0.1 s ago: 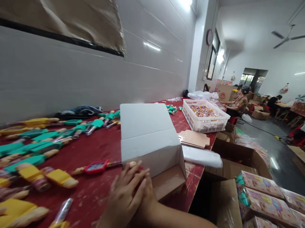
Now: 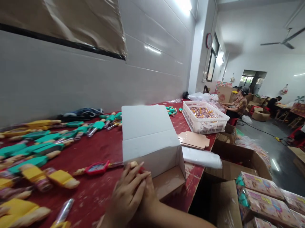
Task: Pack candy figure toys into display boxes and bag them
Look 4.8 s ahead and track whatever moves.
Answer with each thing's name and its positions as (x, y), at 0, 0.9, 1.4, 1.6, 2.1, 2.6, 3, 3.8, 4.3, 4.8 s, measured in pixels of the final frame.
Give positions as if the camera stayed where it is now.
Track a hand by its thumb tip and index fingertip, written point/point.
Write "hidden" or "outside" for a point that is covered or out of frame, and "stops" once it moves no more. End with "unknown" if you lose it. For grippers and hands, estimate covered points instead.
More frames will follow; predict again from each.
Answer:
red candy figure toy: hidden (130, 218) outside stops
yellow candy figure toy: (60, 223) (60, 223) (60, 223) (60, 223) outside outside outside (157, 196) (151, 187) (153, 181)
left hand: (140, 182)/(147, 173) (132, 184)/(140, 177) outside outside outside outside outside (122, 197)/(133, 195) (120, 197)/(131, 195) (130, 200)/(136, 180)

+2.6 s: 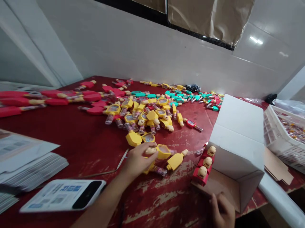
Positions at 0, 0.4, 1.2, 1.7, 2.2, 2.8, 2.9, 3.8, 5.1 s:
yellow candy figure toy: (162, 152) (191, 211) (228, 183) (225, 170) (228, 166) (236, 166) (231, 162) (226, 158) (226, 158)
yellow candy figure toy: (150, 167) (150, 167) (150, 167) (150, 167) (150, 167) (150, 167) (150, 167) (150, 167) (233, 186)
left hand: (156, 150)/(156, 146) outside/(192, 198) (209, 157)/(213, 162) (206, 155)/(210, 159) (216, 166)/(230, 158) (226, 165)/(238, 158) (224, 165)/(238, 160) unknown
right hand: (213, 196)/(211, 207) outside/(185, 200) (227, 179)/(228, 184) (228, 164)/(230, 168) (227, 160)/(229, 163) (230, 159)/(232, 164) (221, 157)/(223, 159) (235, 196)/(245, 190) (241, 185)/(243, 190)

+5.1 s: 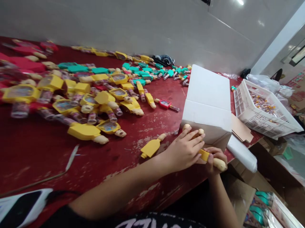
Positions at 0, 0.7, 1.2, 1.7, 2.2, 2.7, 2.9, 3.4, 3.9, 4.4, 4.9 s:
yellow candy figure toy: (206, 156) (195, 147) (193, 145) stops
yellow candy figure toy: (84, 132) (84, 132) (71, 134) (145, 178) (223, 171) (202, 162) (198, 148) (198, 158) (195, 164) (193, 149) (192, 150)
yellow candy figure toy: (109, 127) (109, 127) (109, 127) (109, 127) (109, 127) (109, 127) (109, 127) (109, 127) (109, 127) (109, 127) (117, 133)
left hand: (202, 152)/(204, 142) (165, 150)/(161, 123) (89, 142)/(78, 133) (146, 210)/(157, 211) (200, 174)/(205, 163) (188, 150)/(191, 150) (192, 156)/(193, 151) (195, 158)/(191, 152) (194, 159)/(193, 148) (179, 142)/(179, 125) (119, 147)/(121, 142)
right hand: (212, 154)/(213, 158) (192, 142)/(206, 133) (204, 157)/(226, 149) (179, 197)/(187, 180) (220, 178)/(222, 173) (207, 166)/(200, 162) (200, 158)/(200, 153) (208, 165)/(204, 159) (205, 163)/(202, 156) (196, 156)/(196, 145) (211, 163)/(216, 153)

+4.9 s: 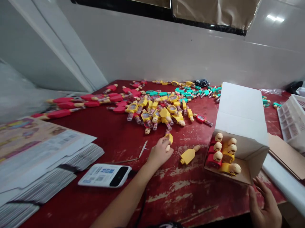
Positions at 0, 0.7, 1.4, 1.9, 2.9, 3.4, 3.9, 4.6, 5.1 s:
yellow candy figure toy: (169, 139) (277, 220) (243, 162) (245, 158) (244, 152) (243, 149) stops
yellow candy figure toy: (165, 113) (170, 120) (175, 127) (174, 127) (176, 129) (186, 194) (263, 178) (242, 157) (242, 158)
left hand: (169, 149)/(170, 146) (178, 119)/(172, 111) (180, 135)/(179, 133) (180, 136)/(179, 134) (175, 138)/(180, 131) (200, 201)/(207, 183) (222, 155)/(224, 153) (220, 156)/(223, 154) (173, 131)/(169, 129)
right hand: (250, 191)/(256, 181) (288, 212)/(276, 201) (252, 159)/(259, 164) (250, 152)/(255, 157) unknown

